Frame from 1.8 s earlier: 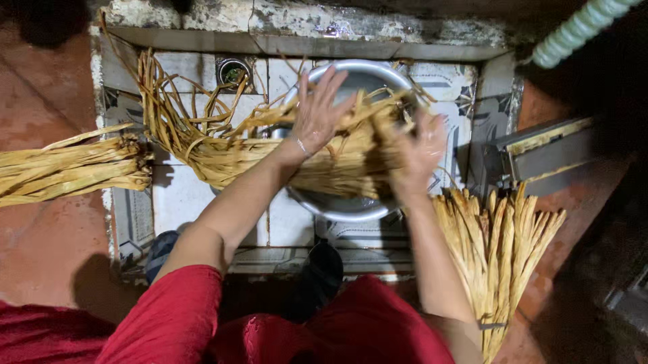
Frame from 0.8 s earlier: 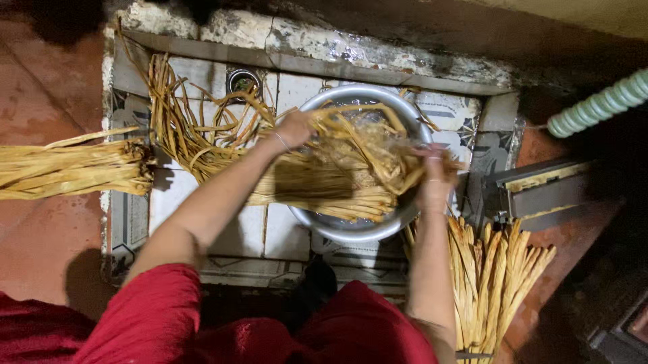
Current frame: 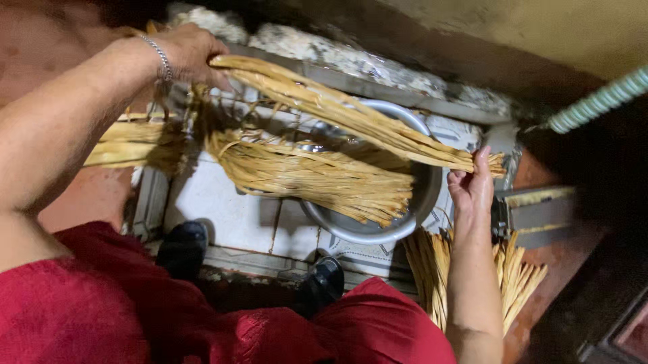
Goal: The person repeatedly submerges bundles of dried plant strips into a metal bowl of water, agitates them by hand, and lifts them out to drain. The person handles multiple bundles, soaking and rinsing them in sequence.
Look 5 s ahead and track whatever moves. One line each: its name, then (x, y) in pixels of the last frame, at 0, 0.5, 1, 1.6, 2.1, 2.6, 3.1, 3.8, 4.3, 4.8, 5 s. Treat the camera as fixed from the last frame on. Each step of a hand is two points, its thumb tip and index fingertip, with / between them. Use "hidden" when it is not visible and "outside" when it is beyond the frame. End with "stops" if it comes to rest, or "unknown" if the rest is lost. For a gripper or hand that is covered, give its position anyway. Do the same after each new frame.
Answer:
small bundle of dried plant strips: (329, 104) (118, 83) (9, 140) outside hidden hidden hidden hidden hidden hidden hidden
large loose bundle of dried plant strips: (294, 172) (294, 172) (294, 172) (294, 172) (279, 170) (303, 158) (294, 154) (314, 149) (295, 154) stops
thin bunch of dried plant strips: hidden hidden hidden hidden hidden hidden hidden (298, 175) (364, 106) (416, 162) (437, 179)
right hand: (489, 146)/(476, 153) (280, 104)/(287, 98) (128, 134)/(133, 132) (200, 159)/(203, 157) (259, 202)/(265, 206) (279, 176)/(274, 164) (336, 191)/(330, 187) (340, 168)/(344, 175) (372, 108)/(370, 102) (443, 144)/(426, 147) (471, 156)/(469, 161)

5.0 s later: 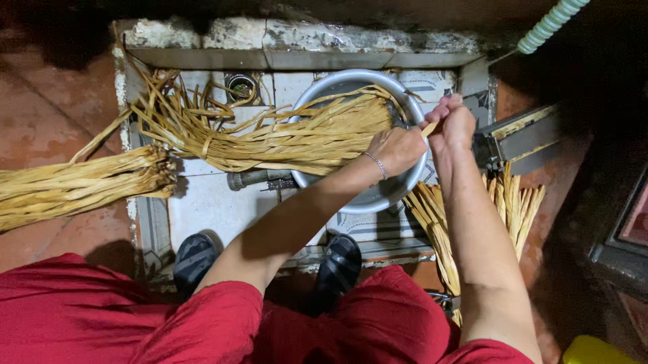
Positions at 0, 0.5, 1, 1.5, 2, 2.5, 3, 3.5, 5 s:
thin bunch of dried plant strips: (425, 131) (428, 171) (430, 170) (382, 161) (387, 176) (372, 162) (362, 163) (392, 151) (438, 172)
left hand: (412, 147)/(409, 147) (393, 191)/(390, 189) (290, 199)/(287, 198) (334, 106)/(336, 97) (359, 97)/(356, 103) (366, 163)/(359, 163) (342, 173)/(337, 179) (407, 116)/(405, 113) (351, 205)/(353, 202)
right hand: (451, 100)/(450, 106) (558, 104)/(554, 111) unknown

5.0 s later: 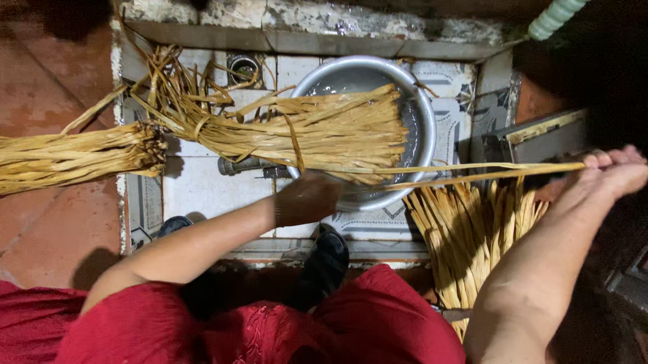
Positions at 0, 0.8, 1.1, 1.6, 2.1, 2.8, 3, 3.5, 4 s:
thin bunch of dried plant strips: (435, 175) (413, 195) (406, 204) (406, 177) (439, 116) (419, 164) (419, 166) (400, 183) (404, 157)
left hand: (333, 203)/(336, 199) (336, 161)/(338, 158) (351, 152)/(352, 150) (395, 132)/(396, 128) (432, 119)/(424, 127) (314, 210)/(316, 204) (283, 201)/(282, 197) (333, 130)/(333, 125) (395, 129)/(395, 117)
right hand: outside/(635, 146) (485, 117)/(472, 124) (438, 132)/(432, 137) (427, 107)/(421, 106) (490, 78)/(478, 80) (625, 135)/(611, 131) (624, 131)/(607, 130) (457, 99)/(460, 104) (449, 85)/(444, 86)

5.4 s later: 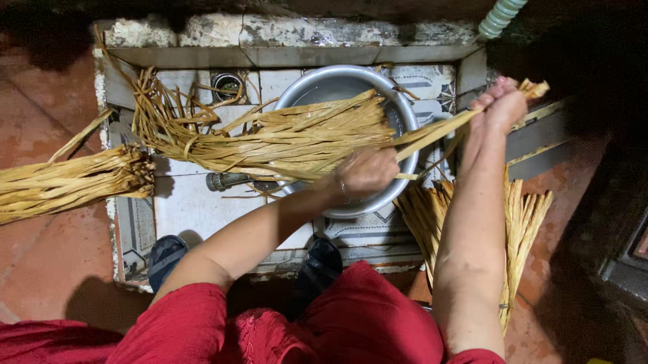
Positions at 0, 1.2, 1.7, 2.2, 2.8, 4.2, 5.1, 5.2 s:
thin bunch of dried plant strips: (410, 145) (384, 173) (369, 178) (366, 169) (372, 150) (380, 167) (362, 159) (361, 157)
left hand: (400, 168)/(384, 170) (296, 142)/(299, 140) (333, 135)/(333, 136) (339, 172)/(346, 165) (405, 88)/(409, 84) (279, 171)/(276, 172) (325, 146)/(326, 142) (328, 147)/(334, 136)
right hand: (517, 87)/(507, 85) (481, 88)/(470, 98) (390, 110)/(376, 119) (398, 97)/(387, 96) (422, 65)/(411, 62) (453, 83)/(450, 86) (423, 90)/(414, 83) (430, 88)/(420, 82)

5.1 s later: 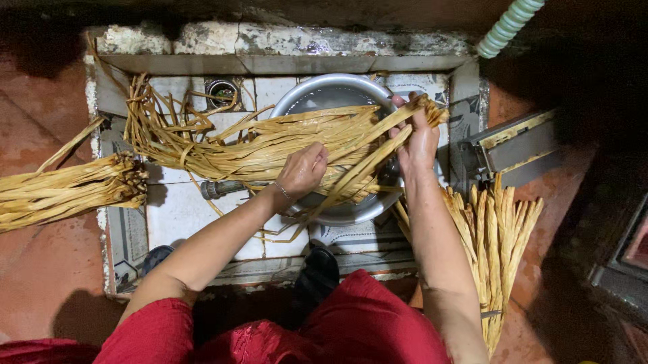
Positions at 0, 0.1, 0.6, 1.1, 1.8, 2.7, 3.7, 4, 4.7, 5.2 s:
thin bunch of dried plant strips: (359, 170) (359, 167) (361, 168) (371, 164) (368, 117) (378, 115) (383, 137) (377, 136) (380, 162) (380, 163)
left hand: (323, 157)/(324, 153) (326, 157)/(331, 147) (401, 104)/(397, 101) (406, 117)/(401, 109) (335, 117)/(359, 90) (365, 110)/(362, 106) (378, 127)/(378, 118) (367, 114)/(369, 110) (377, 141)/(377, 140) (402, 127)/(399, 140)
right hand: (419, 102)/(410, 95) (427, 101)/(417, 94) (413, 96)/(404, 90) (436, 85)/(428, 84) (396, 137)/(383, 110) (392, 125)/(394, 129) (390, 131)/(394, 128) (388, 129)/(389, 117) (454, 94)/(444, 93) (439, 90)/(433, 87)

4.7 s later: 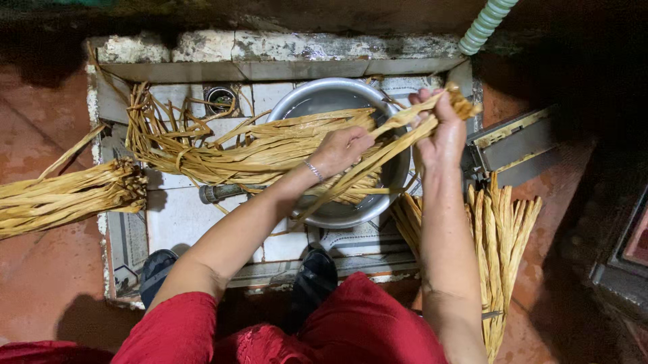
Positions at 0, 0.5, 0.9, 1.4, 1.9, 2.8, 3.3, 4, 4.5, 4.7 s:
thin bunch of dried plant strips: (373, 162) (373, 163) (403, 135) (415, 156) (407, 173) (381, 196) (356, 177) (358, 164) (376, 155) (376, 158)
left hand: (370, 141)/(370, 141) (394, 127)/(392, 140) (393, 146)/(385, 150) (368, 178)/(365, 177) (265, 221)/(273, 214) (312, 149)/(312, 148) (326, 180)/(331, 175) (372, 118)/(370, 123) (349, 168)/(343, 168) (330, 177)/(326, 178)
right hand: (443, 92)/(433, 92) (428, 89)/(422, 86) (464, 75)/(459, 72) (551, 93)/(540, 85) (575, 127)/(570, 122) (390, 127)/(391, 128) (372, 118)/(363, 116) (383, 98)/(375, 99) (448, 90)/(438, 95) (462, 90)/(454, 95)

